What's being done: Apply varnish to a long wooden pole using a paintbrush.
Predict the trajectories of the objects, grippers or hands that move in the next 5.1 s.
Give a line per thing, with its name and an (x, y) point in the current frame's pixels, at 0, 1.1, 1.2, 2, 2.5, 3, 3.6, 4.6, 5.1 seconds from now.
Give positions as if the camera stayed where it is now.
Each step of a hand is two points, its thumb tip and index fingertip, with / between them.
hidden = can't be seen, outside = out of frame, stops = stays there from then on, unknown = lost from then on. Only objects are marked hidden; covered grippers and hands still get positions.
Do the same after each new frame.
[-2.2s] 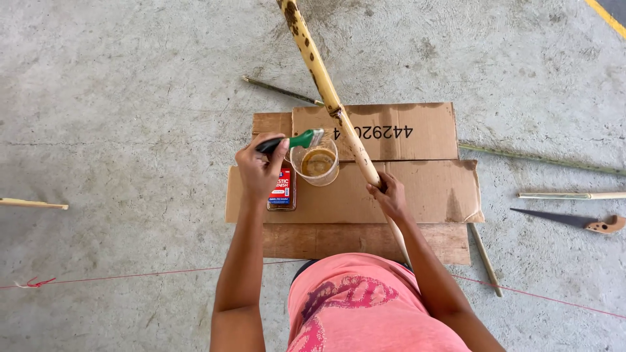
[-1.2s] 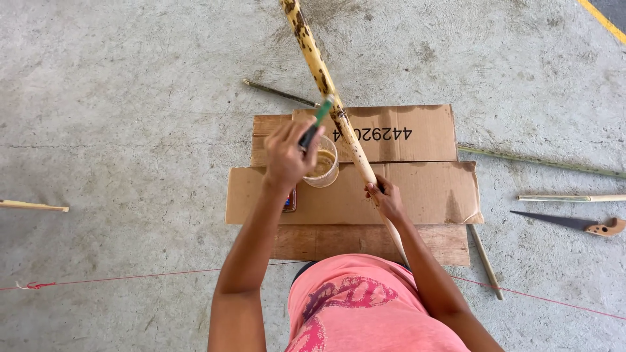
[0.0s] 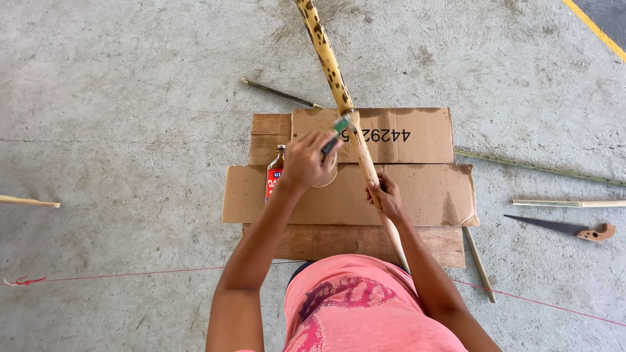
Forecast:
green and black paintbrush: (335, 132) (293, 75) (289, 77) (335, 133) (342, 141) (340, 144) (323, 121) (269, 71) (295, 87)
broom with long spotted wooden handle: (360, 142) (349, 140) (348, 139) (349, 143) (349, 144) (350, 145) (352, 143) (347, 148) (342, 154)
left hand: (340, 142)/(333, 137) (299, 82)/(293, 77) (293, 85)/(286, 80) (339, 139)/(336, 134) (345, 145)/(342, 141) (344, 149)/(340, 144) (327, 129)/(322, 123) (280, 64)/(271, 78) (308, 79)/(296, 88)
right hand: (370, 181)/(369, 178) (364, 185)/(364, 188) (365, 185)/(362, 186) (367, 181)/(362, 178) (368, 181)/(362, 177) (372, 180)/(364, 179) (362, 189)/(367, 180) (362, 194)/(363, 183) (360, 196)/(360, 188)

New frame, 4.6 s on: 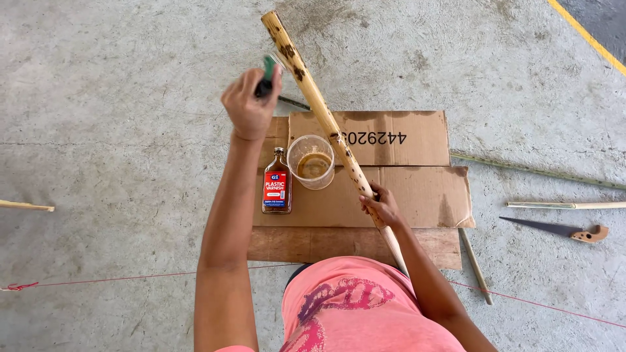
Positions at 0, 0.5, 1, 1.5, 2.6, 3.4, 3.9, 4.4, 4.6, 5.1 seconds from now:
green and black paintbrush: (267, 75) (293, 91) (295, 98) (270, 69) (312, 160) (302, 157) (289, 159) (289, 164) (280, 155) (306, 111)
broom with long spotted wooden handle: (344, 152) (339, 157) (341, 156) (340, 158) (380, 151) (382, 163) (385, 157) (368, 149) (368, 151) (362, 148)
left hand: (277, 68)/(269, 82) (306, 83)/(294, 92) (309, 92)/(297, 103) (262, 44)/(258, 63) (316, 159)/(311, 155) (304, 158)/(297, 157) (292, 157)/(284, 156) (287, 159)/(283, 158) (275, 152)/(273, 156) (304, 113)/(299, 110)
right hand: (359, 197)/(360, 186) (357, 199)/(357, 191) (358, 199)/(358, 190) (359, 202)/(358, 191) (381, 172)/(379, 167) (381, 208)/(396, 194) (389, 213)/(401, 188) (384, 203)/(386, 206) (383, 199)/(385, 200) (379, 200)/(384, 204)

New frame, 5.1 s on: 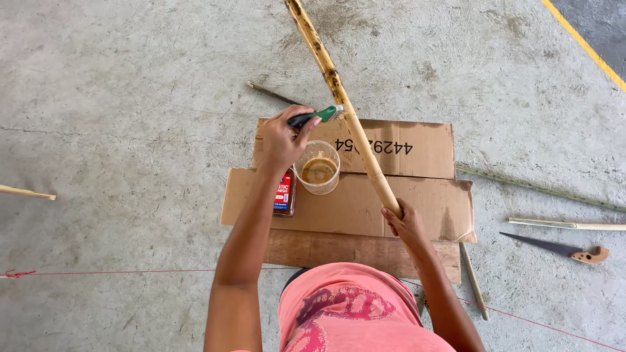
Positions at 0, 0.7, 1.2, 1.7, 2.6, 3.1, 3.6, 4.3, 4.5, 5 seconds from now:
green and black paintbrush: (317, 116) (317, 101) (318, 108) (318, 116) (300, 90) (310, 93) (300, 81) (330, 108) (335, 110) (334, 124)
left hand: (316, 118)/(310, 115) (319, 104)/(312, 104) (319, 108)/(314, 109) (311, 109)/(310, 112) (306, 93)/(301, 93) (319, 97)/(312, 97) (310, 89)/(305, 90) (329, 109)/(323, 110) (343, 115)/(335, 117) (337, 124)/(330, 126)
right hand: (382, 209)/(387, 213) (384, 211)/(384, 214) (381, 215)/(387, 210) (387, 211)/(387, 200) (391, 207)/(379, 210) (388, 207)/(377, 207) (388, 212)/(380, 208) (390, 208)/(375, 209) stops

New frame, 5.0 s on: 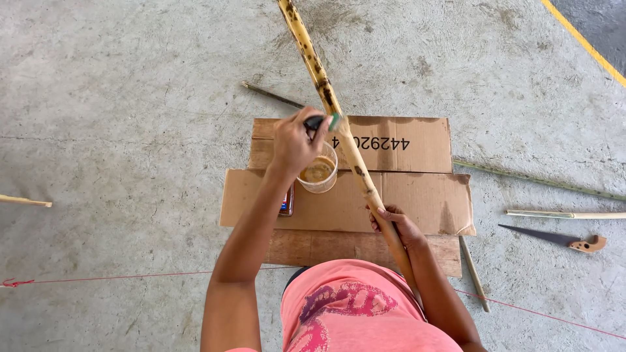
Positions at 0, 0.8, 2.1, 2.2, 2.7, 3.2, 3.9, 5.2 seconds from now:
green and black paintbrush: (327, 122) (309, 90) (314, 123) (300, 107) (308, 109) (311, 113) (283, 104) (317, 118)
left hand: (330, 122)/(323, 125) (310, 81)/(303, 88) (318, 122)/(315, 122) (308, 109)/(302, 109) (315, 111)/(309, 111) (319, 116)/(314, 114) (291, 104)/(286, 107) (325, 122)/(320, 121)
right hand: (380, 210)/(370, 210) (383, 208)/(368, 209) (379, 214)/(369, 197) (380, 213)/(371, 195) (384, 205)/(373, 207) (377, 207)/(369, 206) (369, 203)/(371, 190) (370, 180)/(362, 180)

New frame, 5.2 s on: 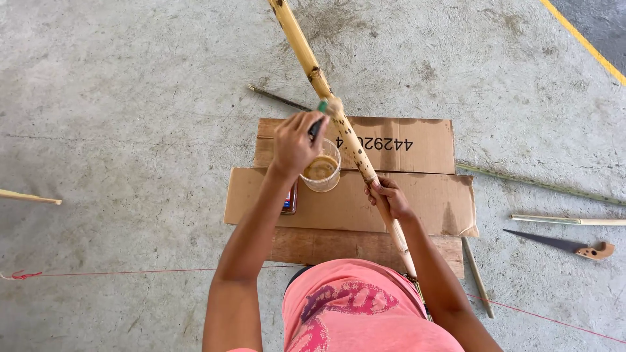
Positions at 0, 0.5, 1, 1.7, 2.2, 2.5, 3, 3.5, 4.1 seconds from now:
green and black paintbrush: (320, 117) (321, 122) (321, 125) (317, 157) (294, 147) (316, 144) (325, 140) (290, 117) (274, 148)
broom with long spotted wooden handle: (354, 147) (347, 149) (347, 151) (362, 150) (360, 149) (350, 150) (344, 149) (351, 146) (358, 166)
left hand: (328, 121)/(323, 120) (330, 125)/(323, 124) (328, 124)/(321, 124) (324, 162)/(322, 153) (296, 144)/(291, 145) (311, 143)/(309, 140) (327, 140)/(321, 140) (288, 129)/(280, 115) (271, 156)/(266, 149)
right hand: (373, 181)/(365, 180) (362, 189)/(361, 180) (363, 186)/(361, 182) (373, 183)/(370, 181) (372, 184)/(369, 182) (364, 185)/(362, 180) (358, 185)/(356, 180) (361, 177)/(360, 171) (349, 165)/(358, 157)

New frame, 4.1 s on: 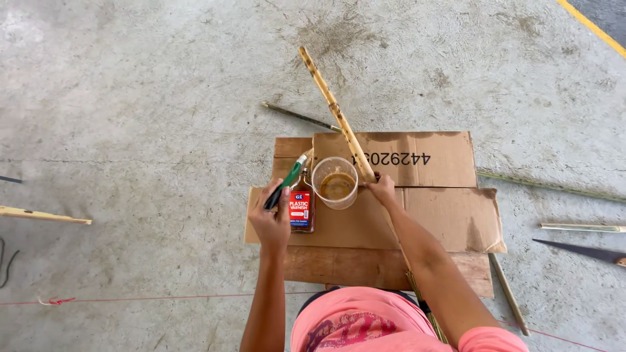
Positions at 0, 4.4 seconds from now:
green and black paintbrush: (289, 179) (351, 203)
broom with long spotted wooden handle: (372, 183) (388, 215)
left hand: (285, 189)/(281, 181) (351, 206)/(346, 199)

